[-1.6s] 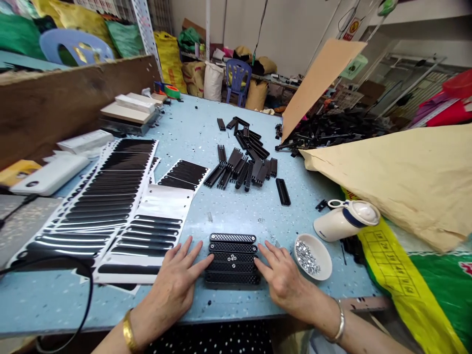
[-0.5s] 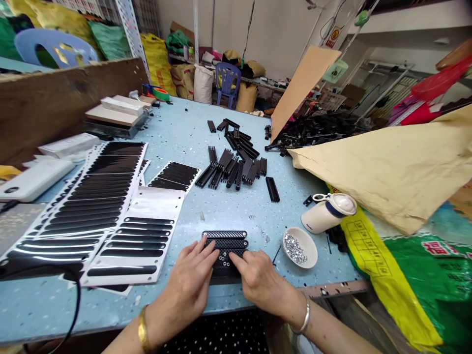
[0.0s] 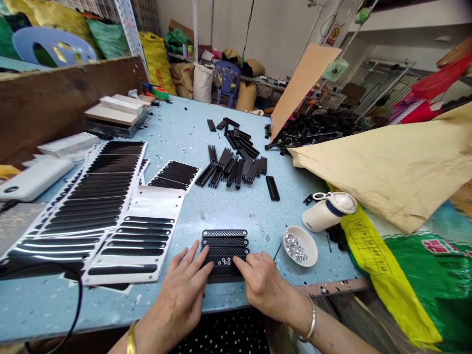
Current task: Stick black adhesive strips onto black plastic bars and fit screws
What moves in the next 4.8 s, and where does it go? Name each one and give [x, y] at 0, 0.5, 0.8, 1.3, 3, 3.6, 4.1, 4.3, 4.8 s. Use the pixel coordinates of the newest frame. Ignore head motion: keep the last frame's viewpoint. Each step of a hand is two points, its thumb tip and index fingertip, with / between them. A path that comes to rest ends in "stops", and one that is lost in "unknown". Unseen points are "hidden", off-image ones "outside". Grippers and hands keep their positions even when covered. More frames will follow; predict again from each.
right hand: [250, 273]/[234, 262] [252, 277]/[234, 259] [267, 277]/[246, 261] [268, 282]/[247, 261] stops

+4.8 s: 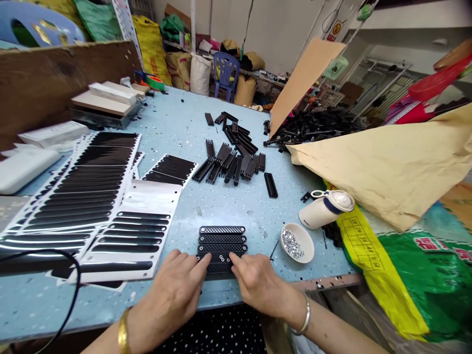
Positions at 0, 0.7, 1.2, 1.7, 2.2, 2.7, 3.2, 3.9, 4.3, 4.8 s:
left hand: [196, 274]/[214, 256] [196, 285]/[220, 267] [197, 287]/[221, 272] [195, 288]/[218, 271] [186, 292]/[202, 269] [188, 297]/[200, 269] [188, 292]/[202, 270] [197, 269]/[193, 281] [201, 265]/[196, 277] [200, 274]/[197, 251]
right hand: [239, 269]/[229, 258] [246, 285]/[230, 266] [259, 289]/[240, 267] [266, 290]/[245, 268] [266, 289]/[246, 269] [265, 290]/[246, 269] [262, 286]/[246, 269] [256, 277]/[244, 269] [257, 275]/[244, 268] [230, 256]/[230, 269]

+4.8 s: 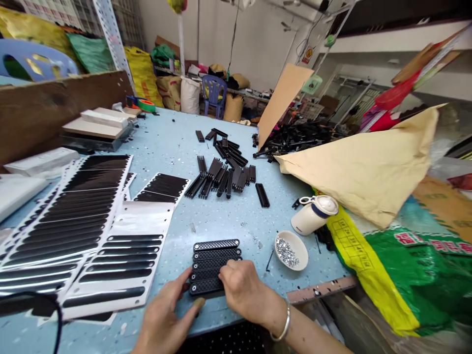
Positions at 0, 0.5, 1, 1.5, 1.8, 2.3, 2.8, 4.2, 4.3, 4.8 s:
white backing sheet with black strips: [122, 256] [122, 256] [122, 256] [109, 275] [141, 248] [146, 244] [136, 320] [135, 318] [136, 320] [135, 290]
black adhesive strip: hidden hidden hidden hidden hidden [117, 279] outside [166, 262] [181, 262] [187, 346]
black adhesive strip: hidden hidden hidden hidden hidden [142, 247] outside [128, 327] [128, 336] [118, 336]
small silver nut: [221, 274] [291, 246] hidden hidden hidden hidden hidden hidden hidden hidden
left hand: [195, 295]/[192, 270] [194, 278]/[189, 251] [82, 350]/[89, 320] outside/[33, 322] [78, 294]/[82, 259] [84, 275]/[87, 273] outside outside outside [174, 341]/outside
right hand: [225, 271]/[226, 285] [291, 252]/[283, 247] [154, 338]/[134, 340] [123, 291]/[122, 305] [141, 255]/[153, 272] [152, 215]/[160, 230] outside [157, 282]/[164, 270] [177, 281]/[181, 266] [192, 352]/[187, 335]

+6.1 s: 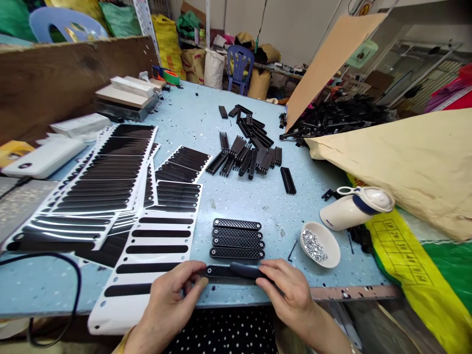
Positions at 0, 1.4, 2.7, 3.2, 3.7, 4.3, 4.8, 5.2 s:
black plastic bar: [230, 272] [223, 280] [235, 278] [239, 275] [240, 277] [241, 277] [244, 280] [248, 282]
black adhesive strip: [249, 272] [222, 273] [237, 272] [241, 270] [242, 271] [243, 271] [246, 274] [249, 277]
left hand: [205, 276]/[207, 266] [206, 277]/[210, 268] [207, 278]/[216, 271] [227, 278]/[229, 262] [229, 274]/[236, 264] [230, 274]/[237, 264] [233, 278]/[243, 266] [240, 278]/[252, 274]
right hand: [263, 278]/[256, 269] [239, 278]/[231, 270] [263, 282]/[260, 266] [258, 282]/[257, 262] [259, 281]/[254, 268] [264, 279]/[255, 269] [259, 286]/[254, 273] [259, 283]/[251, 278]

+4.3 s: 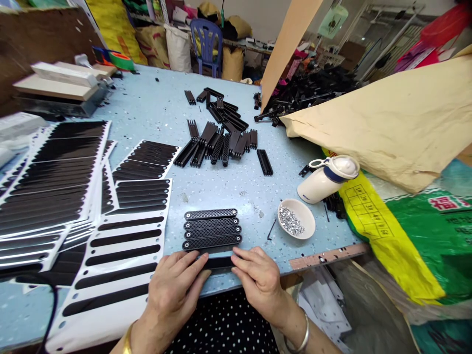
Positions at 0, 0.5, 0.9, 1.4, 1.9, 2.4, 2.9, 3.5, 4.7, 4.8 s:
white backing sheet with black strips: [124, 256] [124, 256] [124, 256] [124, 256] [124, 256] [124, 256] [121, 274] [125, 293] [117, 251] [117, 251]
black plastic bar: [218, 267] [221, 270] [225, 271] [228, 272] [225, 271] [210, 271] stops
black adhesive strip: [218, 262] [221, 264] [224, 266] [228, 266] [224, 266] [209, 266] stops
black adhesive strip: [108, 299] [108, 299] [108, 299] [108, 299] [108, 299] [108, 299] [114, 303] [113, 322] [191, 302] [194, 300]
left hand: [203, 268]/[210, 256] [207, 271]/[216, 257] [214, 270]/[226, 263] [214, 270]/[226, 263] [208, 274]/[221, 272] [155, 293]/[160, 282] unknown
right hand: [238, 265]/[228, 258] [234, 273]/[228, 261] [234, 271]/[223, 268] [236, 273]/[232, 257] [240, 268]/[232, 255] [236, 267]/[229, 268] [127, 337]/[98, 338] [79, 352]/[63, 346] [188, 325]/[184, 302] [191, 324]/[187, 299]

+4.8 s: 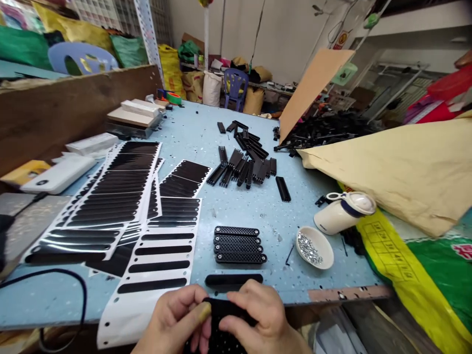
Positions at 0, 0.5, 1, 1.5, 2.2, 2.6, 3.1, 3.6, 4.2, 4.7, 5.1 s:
black plastic bar: [240, 259] [240, 259] [237, 257] [233, 250] [232, 259] [232, 259] [231, 258] [230, 259] [232, 258] [236, 257] [236, 256]
black adhesive strip: [221, 309] [236, 276] [257, 260] [248, 252] [234, 260] [234, 261] [233, 260] [231, 261] [231, 261] [236, 259] [236, 256]
left hand: [217, 299]/[212, 321] [221, 274]/[222, 265] [219, 260]/[216, 258] [217, 249]/[217, 250] [211, 255]/[218, 249] [209, 256]/[215, 253] [210, 256]/[216, 253] [213, 252]/[222, 252] [213, 254]/[220, 252] stops
right hand: [226, 326]/[225, 300] [266, 279]/[261, 270] [271, 263]/[265, 257] [260, 253]/[255, 246] [252, 257]/[245, 249] [251, 257]/[243, 249] [248, 256]/[240, 249] [247, 256]/[240, 248] [249, 255]/[240, 247] [262, 257]/[259, 247] [264, 244]/[260, 254]

